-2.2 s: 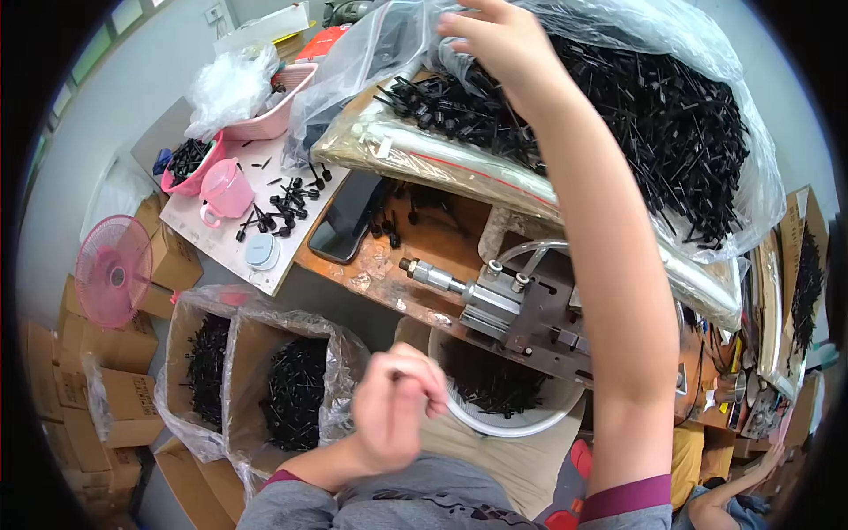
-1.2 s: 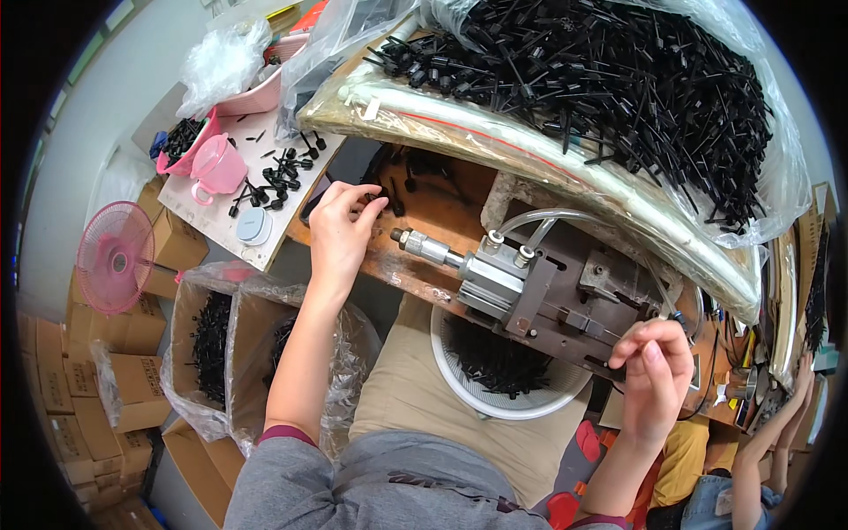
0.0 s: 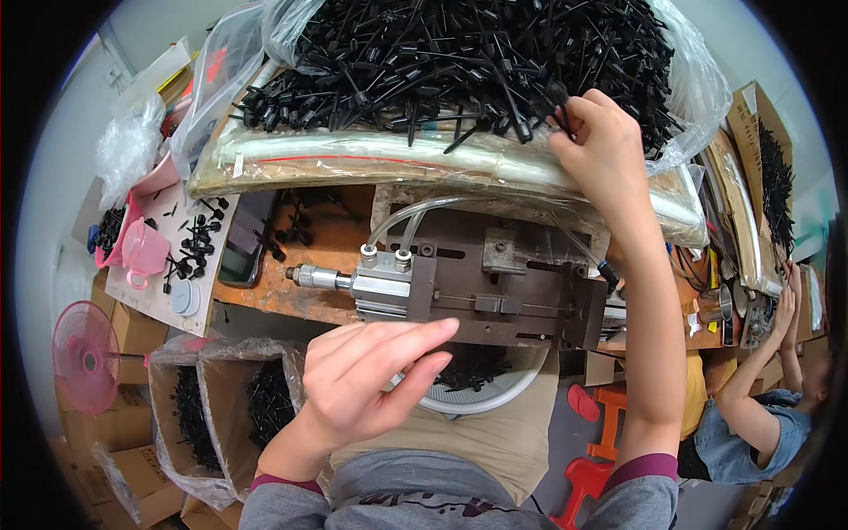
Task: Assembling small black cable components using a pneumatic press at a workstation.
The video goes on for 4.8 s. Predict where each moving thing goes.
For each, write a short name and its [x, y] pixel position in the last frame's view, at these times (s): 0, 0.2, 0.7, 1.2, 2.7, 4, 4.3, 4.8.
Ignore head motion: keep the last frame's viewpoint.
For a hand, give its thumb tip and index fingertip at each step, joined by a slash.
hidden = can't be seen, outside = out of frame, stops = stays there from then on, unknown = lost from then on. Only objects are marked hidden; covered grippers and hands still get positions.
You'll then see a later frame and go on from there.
black plastic stem with cap: [562, 122] [586, 117] [511, 345] [500, 300] hidden hidden hidden hidden
black plastic stem with cap: [572, 127] [607, 119] [520, 367] [574, 349] [497, 293] hidden hidden hidden
black plastic stem with cap: [519, 122] [519, 122] [519, 122] [519, 122] [511, 135] [500, 294] stops
black plastic stem with cap: hidden hidden hidden hidden hidden hidden [585, 133] [632, 221]
left hand: [433, 351]/[443, 324] [468, 313]/[478, 270] [497, 373]/[505, 341] [482, 369]/[494, 348] [513, 142]/[503, 123] [489, 364]/[491, 343] [488, 364]/[491, 343] [509, 362]/[508, 333]
right hand: [558, 128]/[564, 118] [584, 133]/[589, 125] [521, 346]/[515, 307] [545, 335]/[571, 287] [493, 362]/[497, 343] [543, 137]/[541, 110] [569, 143]/[568, 120] [611, 227]/[611, 193]

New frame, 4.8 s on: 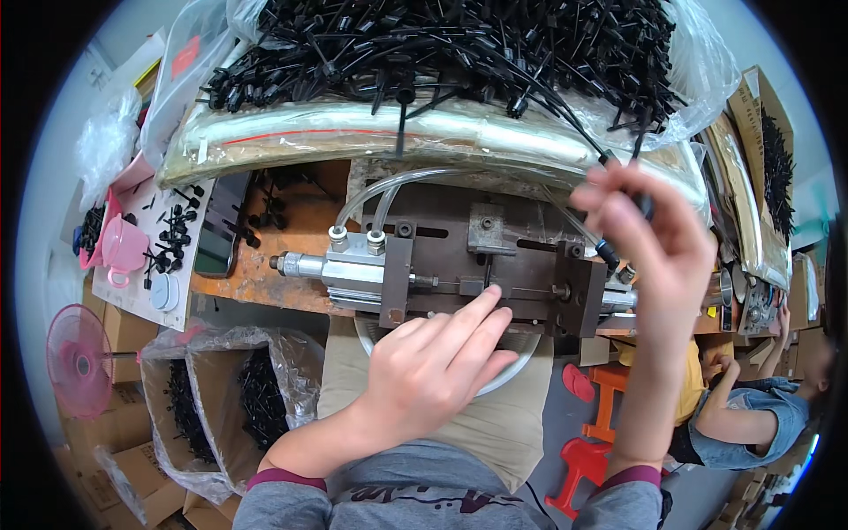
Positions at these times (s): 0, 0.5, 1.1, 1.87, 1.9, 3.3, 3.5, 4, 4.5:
black plastic stem with cap: [636, 199] [512, 287] [489, 274] [479, 328] [479, 328] hidden hidden hidden hidden
black plastic stem with cap: [644, 201] [527, 300] [600, 323] [494, 284] [488, 282] hidden hidden hidden hidden
black plastic stem with cap: hidden hidden hidden hidden hidden [531, 317] [518, 354] [486, 275] [482, 284]
black plastic stem with cap: hidden hidden hidden hidden hidden [452, 212] [444, 258] [469, 273] [469, 287]
left hand: [498, 353]/[496, 322] [493, 361]/[506, 332] [477, 350]/[481, 328] [409, 91]/[390, 60] [401, 81]/[382, 49] [468, 294]/[492, 271] [452, 338]/[479, 304] [459, 381]/[479, 344] [454, 377]/[462, 345]
right hand: [612, 205]/[612, 166] [487, 352]/[499, 304] [551, 355]/[585, 304] [491, 362]/[495, 343] [488, 361]/[489, 342] [523, 358]/[533, 305] [502, 403]/[513, 367] [477, 345]/[480, 327] [478, 348]/[494, 315]

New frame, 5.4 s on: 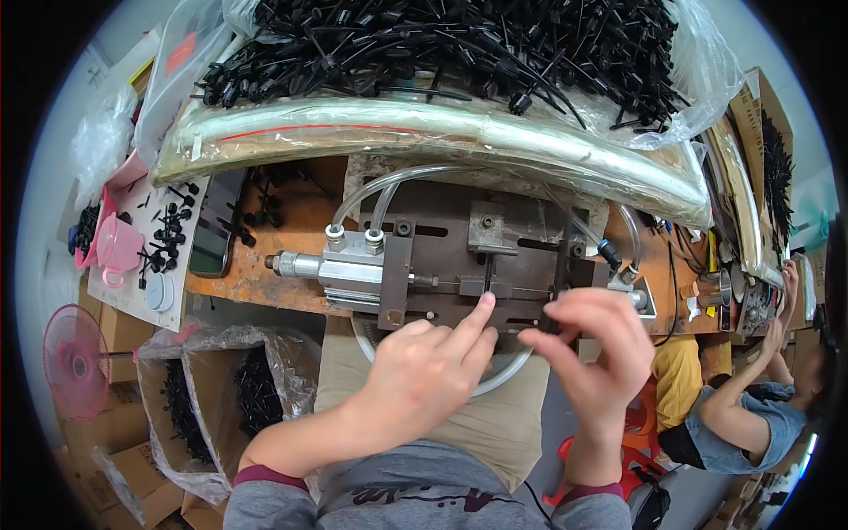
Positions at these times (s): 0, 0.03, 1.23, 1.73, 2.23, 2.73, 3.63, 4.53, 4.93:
black plastic stem with cap: [563, 274] [553, 283] [492, 239] [488, 275] [493, 276] hidden hidden hidden hidden
black plastic stem with cap: hidden hidden hidden [557, 93] [609, 147] [515, 356] [524, 368] stops
left hand: [480, 364]/[484, 338] [481, 368]/[487, 341] [475, 358]/[488, 321] [476, 355]/[480, 335] [492, 361]/[503, 315] [472, 416]/[495, 396] [479, 439]/[495, 421] [479, 438]/[491, 414] [477, 437]/[489, 414]
right hand: [534, 327]/[559, 301] [527, 339]/[550, 314] [573, 148]/[578, 129] [572, 101]/[575, 98] [642, 189]/[620, 165] [546, 305]/[519, 306] [574, 291]/[550, 300] [553, 323]/[524, 325] [543, 328]/[523, 323]

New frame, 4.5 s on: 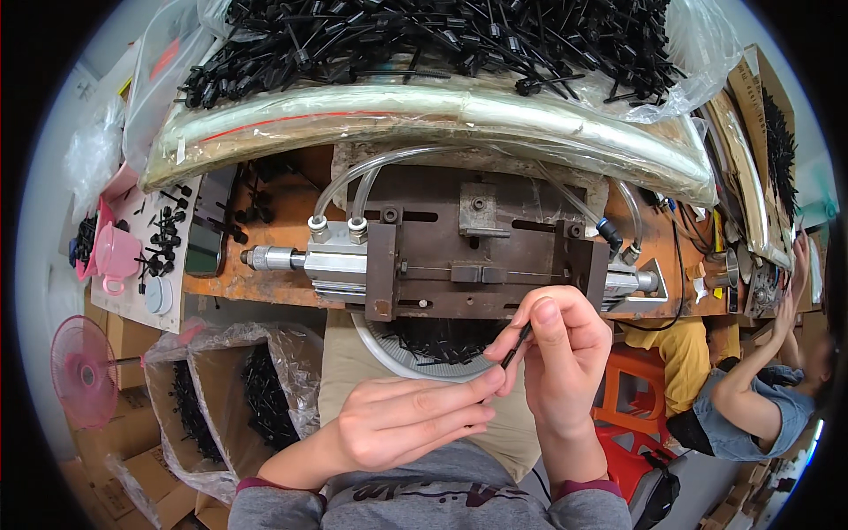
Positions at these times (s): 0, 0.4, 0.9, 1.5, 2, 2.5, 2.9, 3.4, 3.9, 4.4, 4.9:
black plastic stem with cap: [511, 355] [510, 355] [505, 362] [497, 355] [480, 263] [479, 257] [481, 269] hidden hidden hidden hidden
bunch of black plastic stems: hidden hidden hidden hidden hidden hidden [527, 59] [583, 56] [654, 85] [568, 303] [599, 312]
black plastic stem with cap: hidden hidden hidden hidden hidden hidden hidden hidden hidden [483, 340] [480, 276]
left hand: [475, 429]/[485, 406] [473, 428]/[482, 405] [471, 433]/[481, 411] [468, 430]/[474, 403] [472, 341]/[474, 320] [469, 338]/[472, 321] [473, 358]/[474, 340] [471, 408]/[476, 390] [464, 398]/[468, 367] [457, 387]/[473, 319] [466, 358]/[473, 334]
right hand: [544, 308]/[515, 312] [534, 314]/[514, 309] [523, 329]/[501, 329] [489, 362]/[479, 359] [525, 350]/[521, 335] [580, 144]/[592, 98] [532, 73]/[499, 30] [565, 69]/[569, 55] [650, 95]/[649, 87] [566, 325]/[563, 296] [583, 318]/[598, 298]

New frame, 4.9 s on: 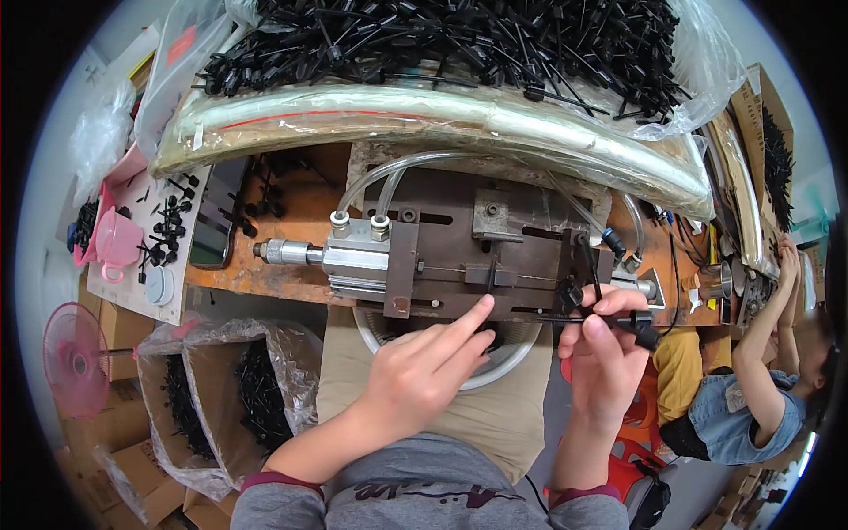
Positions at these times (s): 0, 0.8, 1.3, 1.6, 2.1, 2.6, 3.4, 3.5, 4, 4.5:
bunch of black plastic stems: [603, 315] [574, 355] [597, 356] [607, 342] [593, 368] [547, 356] [571, 350] [567, 350] [570, 341] [587, 337]
black plastic stem with cap: hidden hidden [499, 392] [489, 324] [493, 263] [489, 287] hidden hidden hidden hidden
black plastic stem with cap: hidden hidden hidden hidden hidden [525, 376] [493, 263] [493, 263] [483, 312] hidden
black plastic stem with cap: hidden hidden hidden hidden hidden hidden hidden hidden [514, 334] [494, 265]
left hand: [473, 358]/[482, 335] [499, 359]/[505, 321] [474, 442]/[483, 397] [482, 390]/[483, 358] [477, 341]/[484, 320] [509, 407]/[521, 366] [476, 343]/[484, 320] [476, 343]/[484, 320] [495, 384]/[506, 356] [480, 339]/[488, 316]
right hand: [589, 321]/[603, 303] [544, 367]/[568, 348] [582, 369]/[586, 348] [587, 354]/[599, 336] [556, 350]/[580, 343] [528, 345]/[537, 331] [544, 340]/[558, 328] [543, 342]/[554, 328] [510, 344]/[524, 327] [530, 360]/[560, 331]

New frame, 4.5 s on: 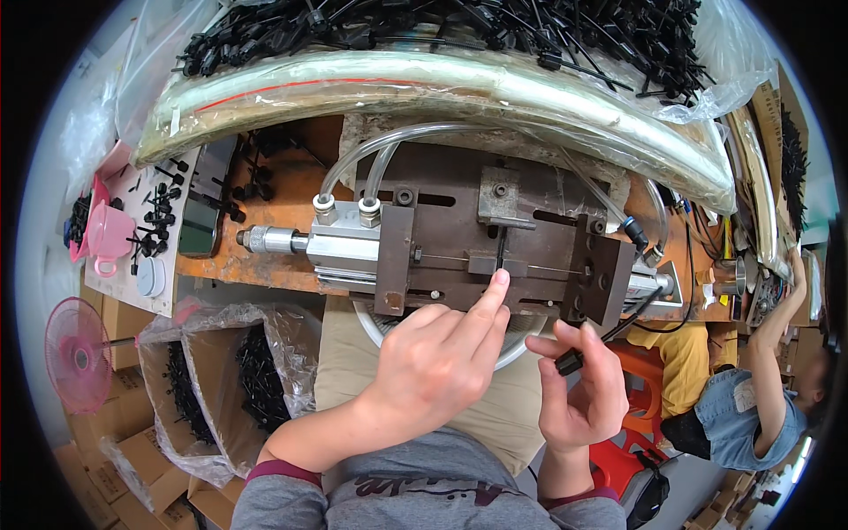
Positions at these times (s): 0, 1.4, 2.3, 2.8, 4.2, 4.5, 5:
bunch of black plastic stems: [603, 338] [416, 396] hidden hidden hidden hidden hidden
bunch of black plastic stems: hidden hidden hidden hidden [603, 51] [625, 39] [658, 13]
left hand: [485, 334]/[494, 309] [425, 398]/[434, 387] [166, 142]/[148, 119] [211, 43]/[221, 5] [459, 385]/[473, 372] [459, 388]/[473, 375] [463, 389]/[483, 375]
right hand: [539, 359]/[575, 332] [574, 181]/[570, 123] [533, 132]/[509, 118] [628, 206]/[623, 184] [598, 69]/[607, 58] [615, 54]/[627, 50] [635, 21]/[646, 32]

